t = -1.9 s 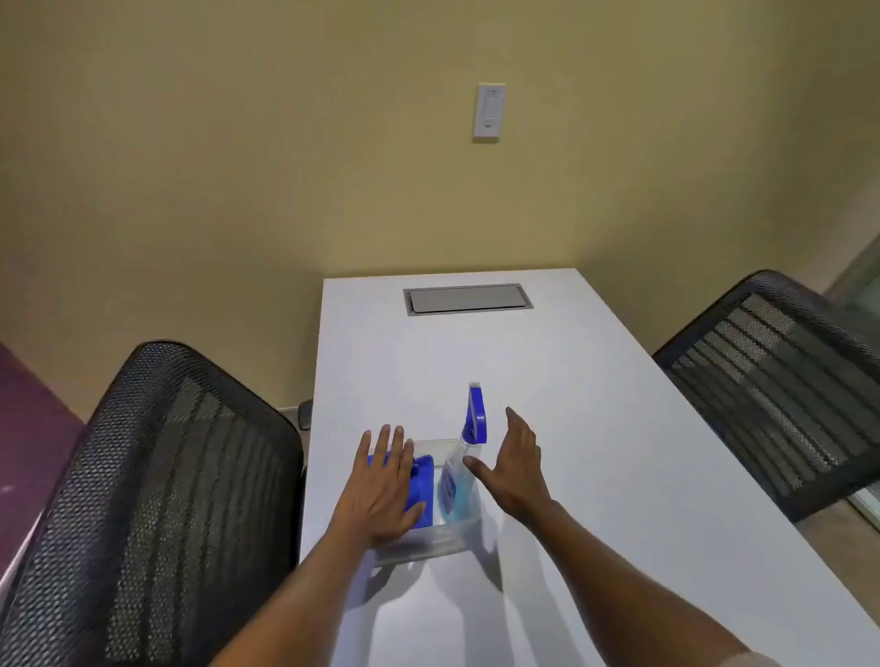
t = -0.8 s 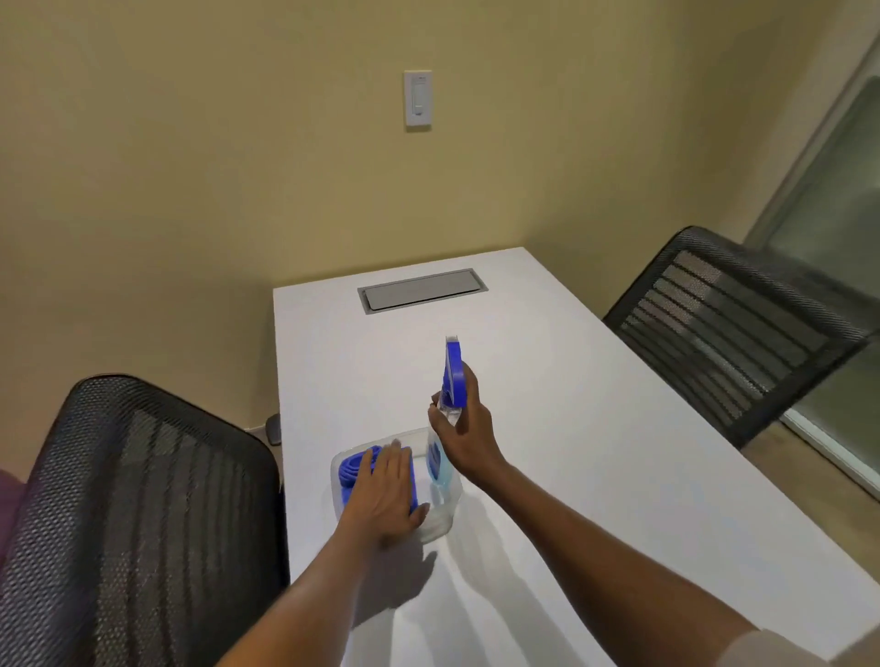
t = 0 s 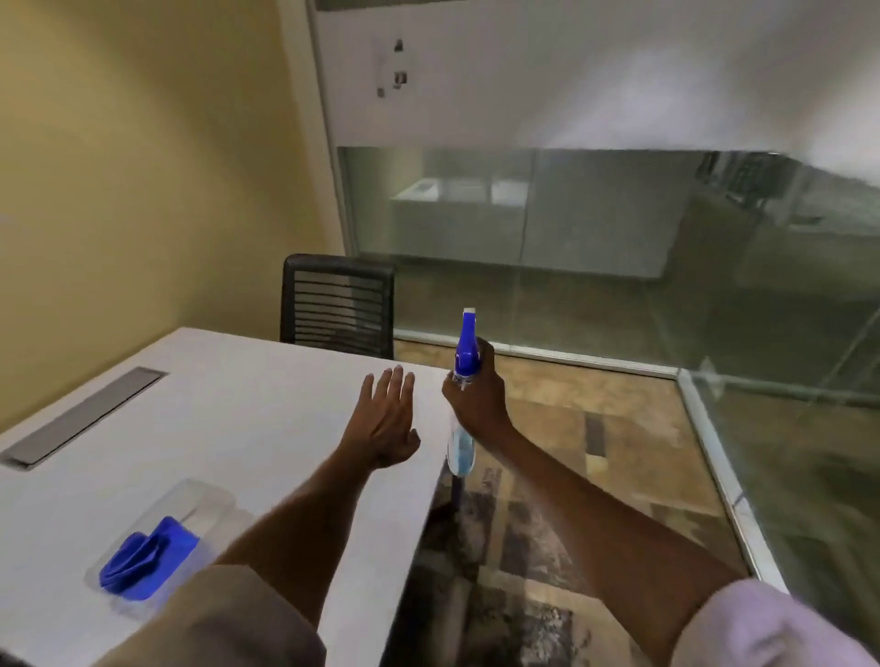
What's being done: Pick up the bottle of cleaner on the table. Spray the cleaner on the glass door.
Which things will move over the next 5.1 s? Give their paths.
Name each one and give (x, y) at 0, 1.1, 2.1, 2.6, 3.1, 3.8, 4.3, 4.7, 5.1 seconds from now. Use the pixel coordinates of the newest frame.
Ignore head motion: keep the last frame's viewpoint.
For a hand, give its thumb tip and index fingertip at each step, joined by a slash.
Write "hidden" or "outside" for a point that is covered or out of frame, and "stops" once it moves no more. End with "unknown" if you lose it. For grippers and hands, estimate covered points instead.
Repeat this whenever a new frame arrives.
left hand: (419, 428)/(408, 374) outside unknown

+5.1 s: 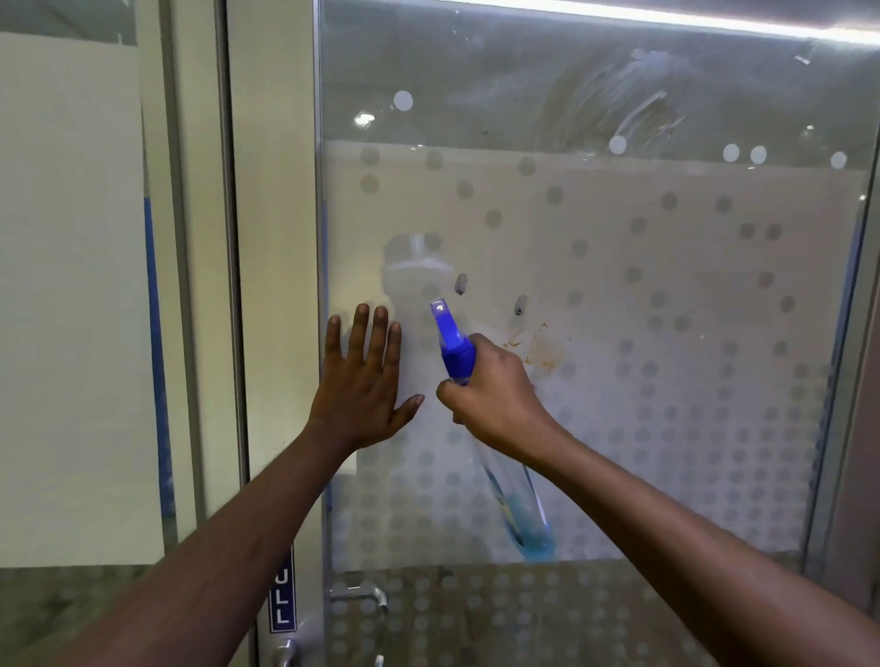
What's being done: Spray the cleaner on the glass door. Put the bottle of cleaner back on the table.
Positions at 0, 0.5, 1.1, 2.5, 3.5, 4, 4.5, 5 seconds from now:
spray bottle with blue nozzle: (495, 447) (543, 461) (530, 467) hidden hidden hidden hidden hidden
left hand: (421, 387)/(390, 316) (419, 386)/(390, 317) (413, 412)/(383, 342) unknown
right hand: (444, 386)/(453, 367) (504, 392)/(510, 381) (506, 404)/(511, 403) unknown

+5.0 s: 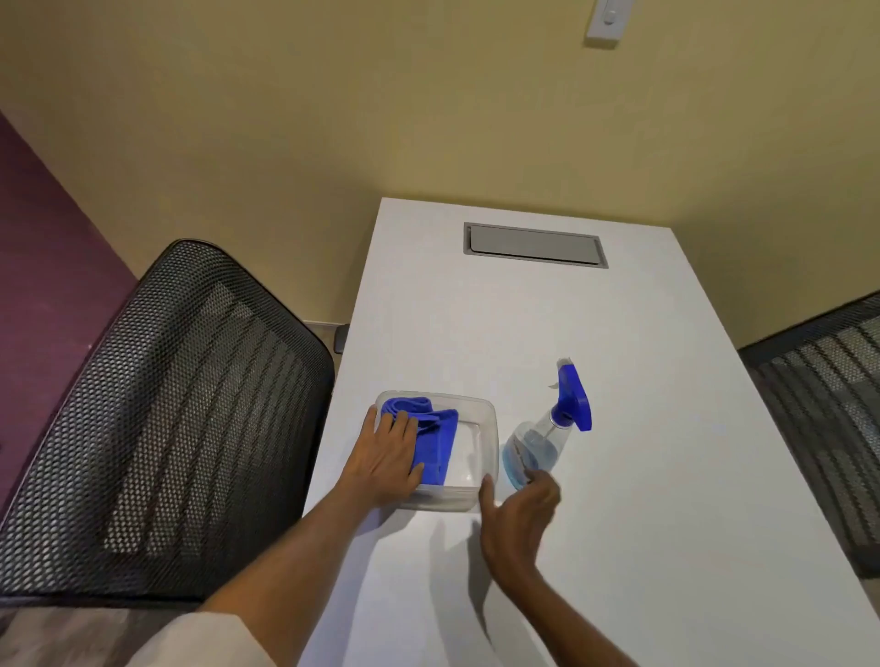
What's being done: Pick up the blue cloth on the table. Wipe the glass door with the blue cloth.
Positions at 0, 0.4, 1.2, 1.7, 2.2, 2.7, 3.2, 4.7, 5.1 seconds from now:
blue cloth: (426, 439) (422, 437) (423, 426) (487, 453) outside hidden hidden hidden hidden
left hand: (424, 462)/(407, 422) (402, 445)/(400, 438) (421, 429)/(399, 392) (464, 528)/(443, 405) outside unknown
right hand: (484, 480)/(522, 471) (441, 437)/(456, 426) (420, 428)/(428, 425) (499, 429)/(509, 414) outside unknown

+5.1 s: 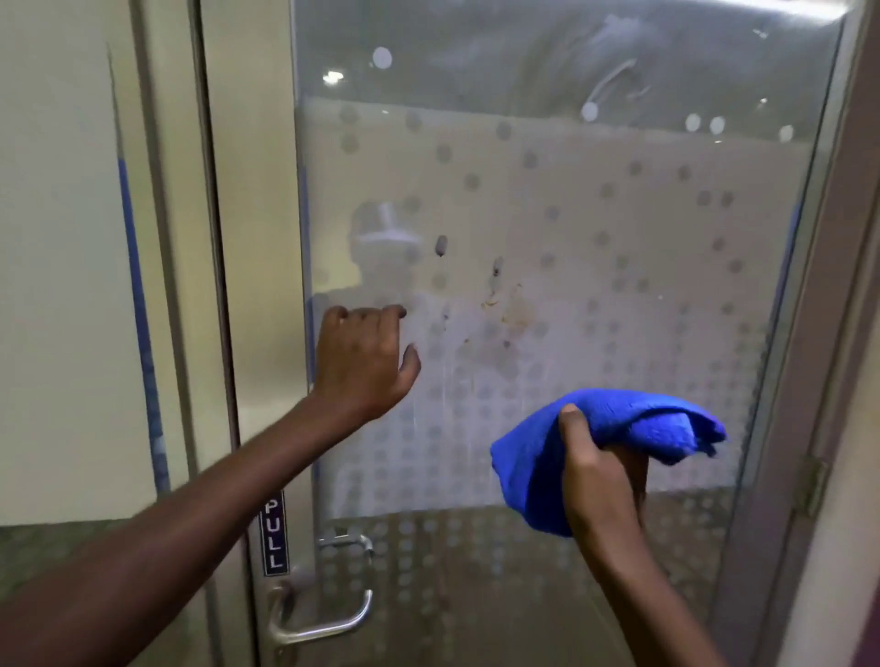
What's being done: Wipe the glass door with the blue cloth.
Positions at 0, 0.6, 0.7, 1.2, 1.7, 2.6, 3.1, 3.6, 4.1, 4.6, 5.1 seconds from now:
blue cloth: (591, 443) (535, 274) (514, 273) (495, 252) (471, 291) (568, 346) (470, 344) (517, 456) (578, 364) (505, 394) (577, 328)
left hand: (410, 344)/(390, 313) (407, 312)/(385, 247) (405, 309)/(386, 249) (394, 292)/(373, 233) (386, 316)/(366, 258) (395, 319)/(371, 259) (401, 335)/(369, 267) (414, 414)/(387, 352) (417, 414)/(386, 351) (412, 409)/(386, 352) (412, 408)/(386, 351)
right hand: (566, 402)/(572, 436) (463, 268)/(502, 240) (482, 251)/(497, 236) (431, 235)/(464, 185) (403, 294)/(428, 237) (513, 319)/(554, 279) (404, 337)/(428, 284) (457, 447)/(482, 401) (525, 337)/(570, 299) (441, 398)/(458, 342) (519, 301)/(564, 263)

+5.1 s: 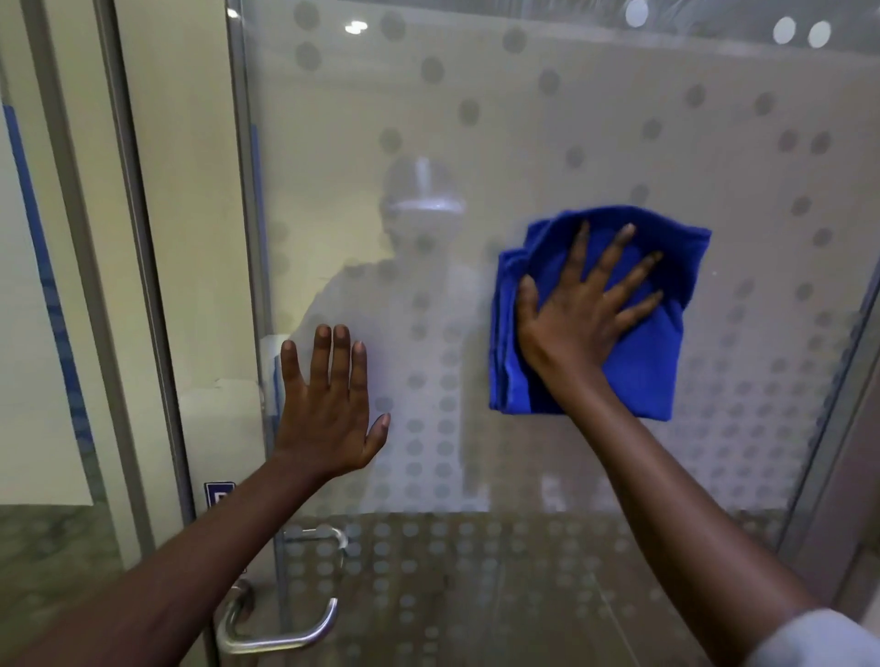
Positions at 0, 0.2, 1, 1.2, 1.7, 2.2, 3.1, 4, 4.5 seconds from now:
blue cloth: (597, 314) (499, 304) (563, 294) (476, 285) (500, 425) (605, 413) (497, 352) (458, 434) (241, 561)
left hand: (386, 402)/(354, 332) (383, 402)/(351, 333) (383, 399)/(354, 331) (384, 402)/(355, 333) (384, 402)/(354, 333) (383, 399)/(353, 331) (456, 345)/(409, 349) (398, 385)/(399, 401) (137, 473)/(165, 488)
right hand: (525, 276)/(586, 228) (425, 279)/(474, 220) (492, 258)/(551, 210) (399, 267)/(447, 202) (425, 426)/(450, 360) (531, 388)/(579, 334) (528, 337)/(529, 265) (502, 364)/(523, 382) (278, 468)/(293, 467)

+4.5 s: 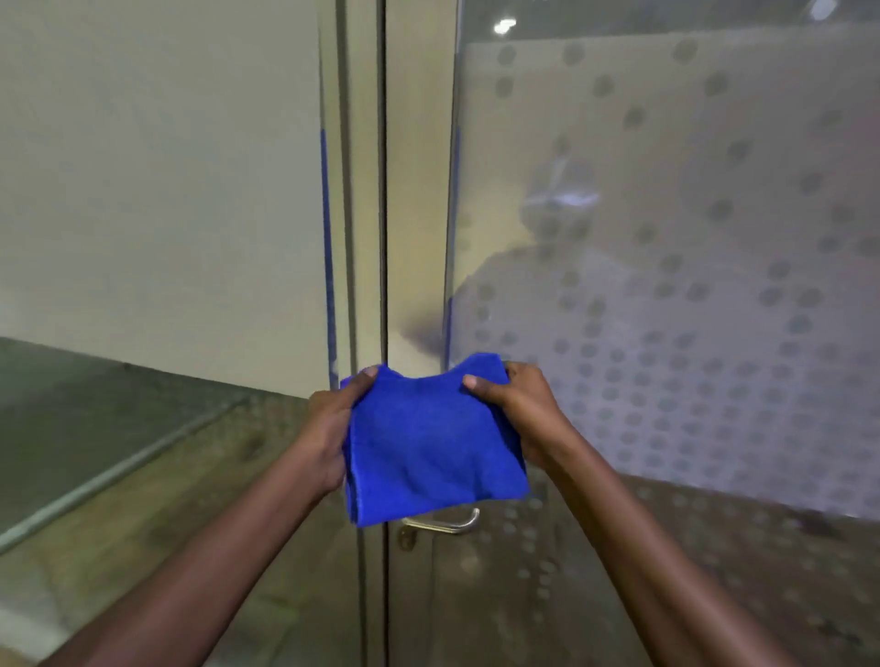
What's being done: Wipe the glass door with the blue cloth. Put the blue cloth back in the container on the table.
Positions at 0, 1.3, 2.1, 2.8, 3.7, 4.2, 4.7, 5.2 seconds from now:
blue cloth: (433, 440) outside hidden hidden hidden hidden hidden hidden
left hand: (379, 372)/(389, 387) outside unknown
right hand: (460, 384)/(467, 387) outside unknown

